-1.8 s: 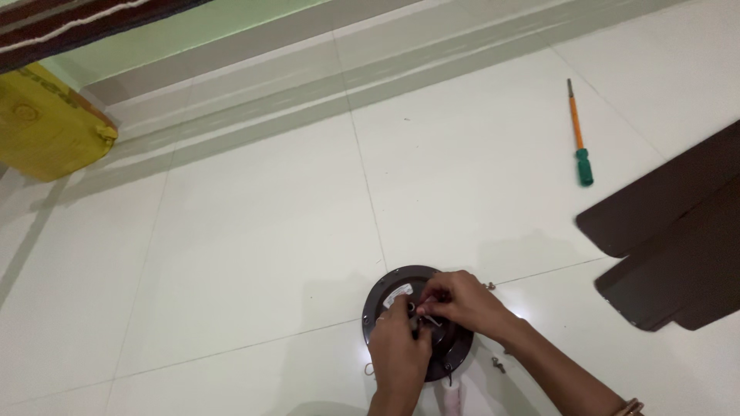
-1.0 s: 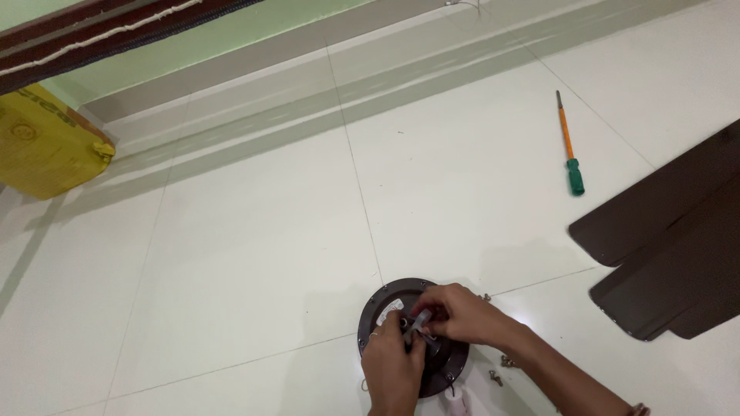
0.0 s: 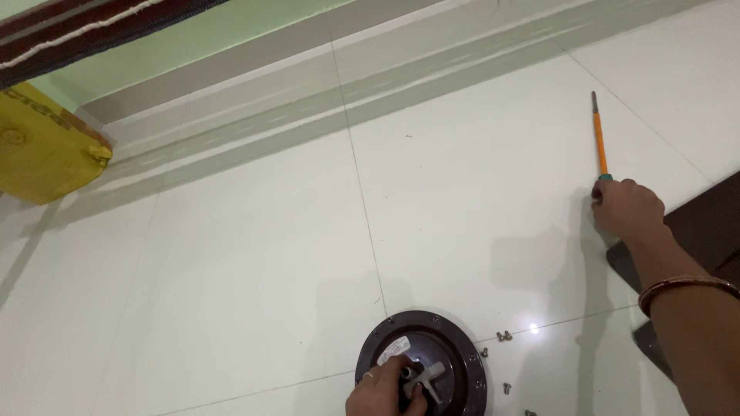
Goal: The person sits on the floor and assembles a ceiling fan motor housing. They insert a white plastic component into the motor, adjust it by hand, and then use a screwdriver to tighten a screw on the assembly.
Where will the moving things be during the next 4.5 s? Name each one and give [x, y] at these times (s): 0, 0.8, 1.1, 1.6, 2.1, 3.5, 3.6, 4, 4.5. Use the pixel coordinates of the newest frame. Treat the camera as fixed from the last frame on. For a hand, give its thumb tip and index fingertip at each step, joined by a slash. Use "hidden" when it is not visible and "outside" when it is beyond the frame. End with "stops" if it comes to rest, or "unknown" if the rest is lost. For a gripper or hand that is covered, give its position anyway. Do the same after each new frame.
orange screwdriver with green handle: [601, 150] [570, 278] [533, 405] outside outside [509, 379] [504, 378] [514, 406] [514, 406]
white plastic clamp component: [425, 378] [422, 368] [421, 361] [426, 380] stops
left hand: [416, 391]/[406, 357] [418, 377]/[406, 348] [416, 368]/[405, 352] [421, 388]/[411, 369] stops
right hand: [595, 207]/[598, 197] [548, 256]/[546, 274] [544, 357]/[554, 375] [451, 386]/[459, 382] outside [506, 367]/[499, 340] [504, 367]/[497, 345] [468, 366]/[472, 356] [430, 405]/[424, 391]

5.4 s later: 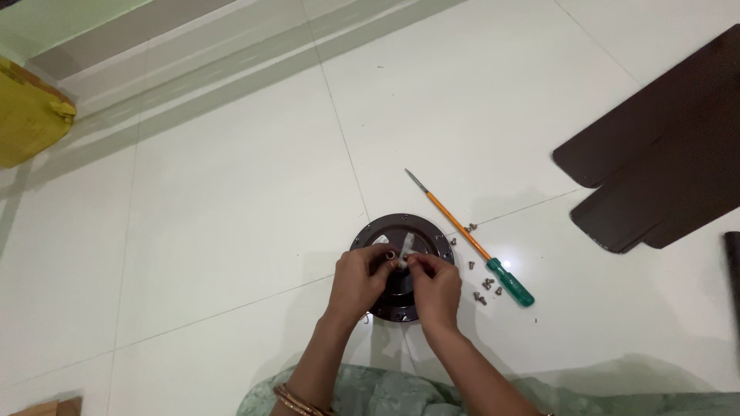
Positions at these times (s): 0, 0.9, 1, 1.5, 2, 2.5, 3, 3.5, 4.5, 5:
white plastic clamp component: [406, 251] [402, 252] [402, 252] [405, 254] [404, 256] [405, 262] stops
left hand: [394, 261]/[392, 249] [392, 256]/[391, 251] [393, 257]/[393, 252] [394, 257]/[393, 252] [393, 257]/[394, 253] [391, 262]/[398, 256] [392, 249]/[385, 248] [389, 250]/[377, 269] [389, 252]/[377, 275] [390, 253]/[378, 276]
right hand: [411, 259]/[411, 257] [405, 259]/[406, 263] [404, 259]/[406, 265] [404, 262]/[411, 268] [405, 265]/[409, 270] [404, 272]/[400, 277] stops

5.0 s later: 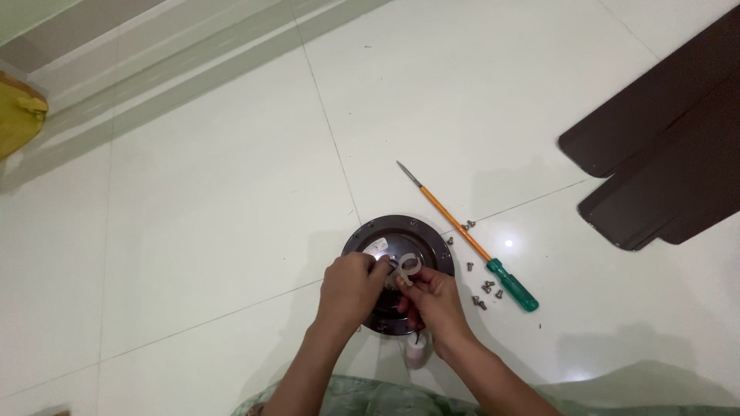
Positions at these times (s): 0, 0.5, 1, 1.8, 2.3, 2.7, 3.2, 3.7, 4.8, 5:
white plastic clamp component: [404, 269] [399, 272] [399, 267] [399, 270] [397, 283] stops
left hand: [386, 258]/[374, 283] [387, 258]/[378, 280] [387, 258]/[374, 279] [383, 261]/[382, 263] [403, 259]/[392, 270] [403, 250]/[392, 261] [394, 248]/[392, 251] [400, 251]/[398, 249] stops
right hand: [398, 279]/[394, 282] [403, 284]/[396, 284] [401, 275]/[399, 279] [408, 277]/[404, 262] [407, 283]/[405, 276] [397, 284]/[407, 278] [394, 285]/[401, 253] [394, 287]/[402, 248] [399, 287]/[400, 251] [409, 283]/[407, 248]

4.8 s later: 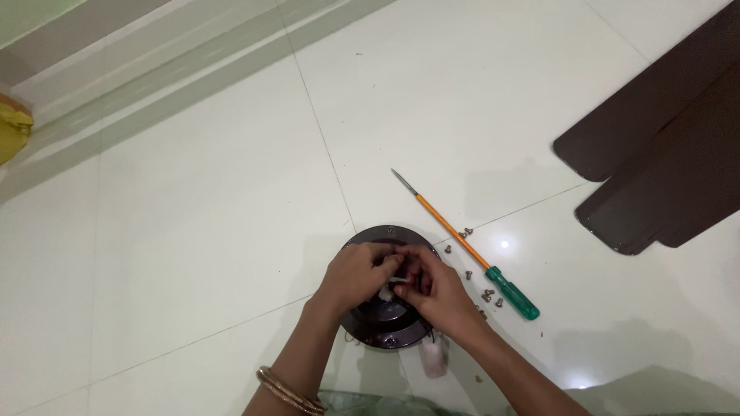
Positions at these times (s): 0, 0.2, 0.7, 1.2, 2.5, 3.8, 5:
orange screwdriver with green handle: [464, 244] [464, 244] [471, 245] [580, 245] [541, 307] stops
left hand: [398, 258]/[397, 254] [400, 257]/[398, 253] [400, 250]/[398, 254] [398, 247]/[394, 250] [394, 243]/[389, 247] stops
right hand: [396, 292]/[397, 256] [406, 287]/[404, 253] [500, 286]/[497, 263] [671, 291]/[669, 272] [613, 332]/[607, 318] [608, 324]/[600, 310] [611, 341]/[603, 317]

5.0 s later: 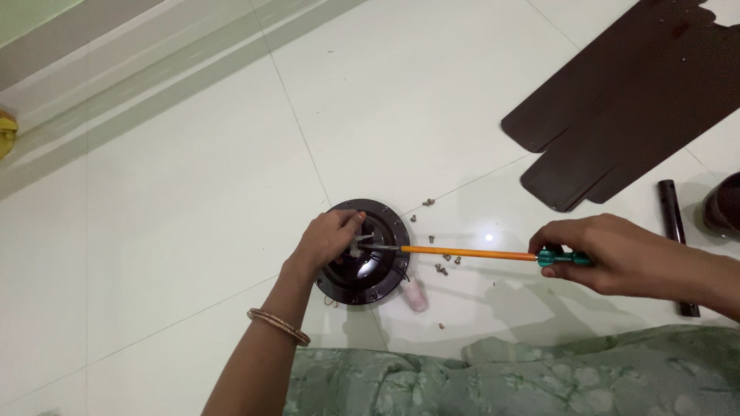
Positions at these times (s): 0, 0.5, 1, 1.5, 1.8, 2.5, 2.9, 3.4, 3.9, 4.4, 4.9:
orange screwdriver with green handle: [486, 254] [486, 255] [486, 257] [485, 255] [486, 255] [484, 245] [484, 241] stops
right hand: [543, 280]/[539, 264] [545, 282]/[540, 259] [547, 284]/[543, 262] [546, 281]/[534, 258] [542, 284]/[538, 263] [534, 276]/[532, 238] [536, 256]/[550, 243] [536, 254]/[539, 220] [534, 245]/[559, 246] [540, 261]/[544, 237] [538, 246]/[559, 245]

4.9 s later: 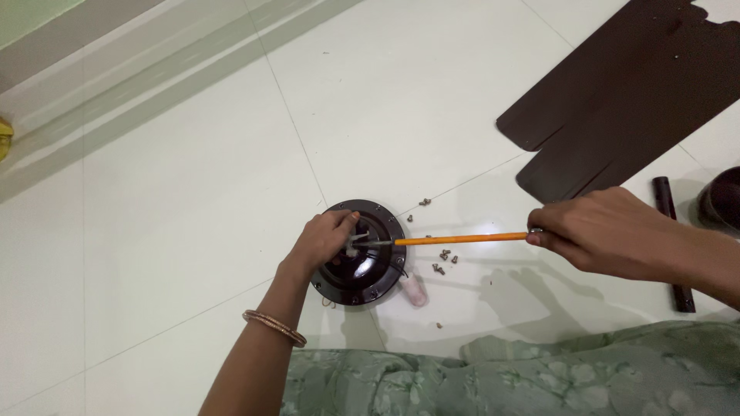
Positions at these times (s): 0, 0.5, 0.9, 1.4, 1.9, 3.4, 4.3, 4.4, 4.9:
right hand: [534, 243]/[555, 243] [535, 260]/[547, 242] [529, 247]/[556, 251] [555, 260]/[570, 244] [550, 263]/[535, 238] [543, 252]/[522, 227] stops

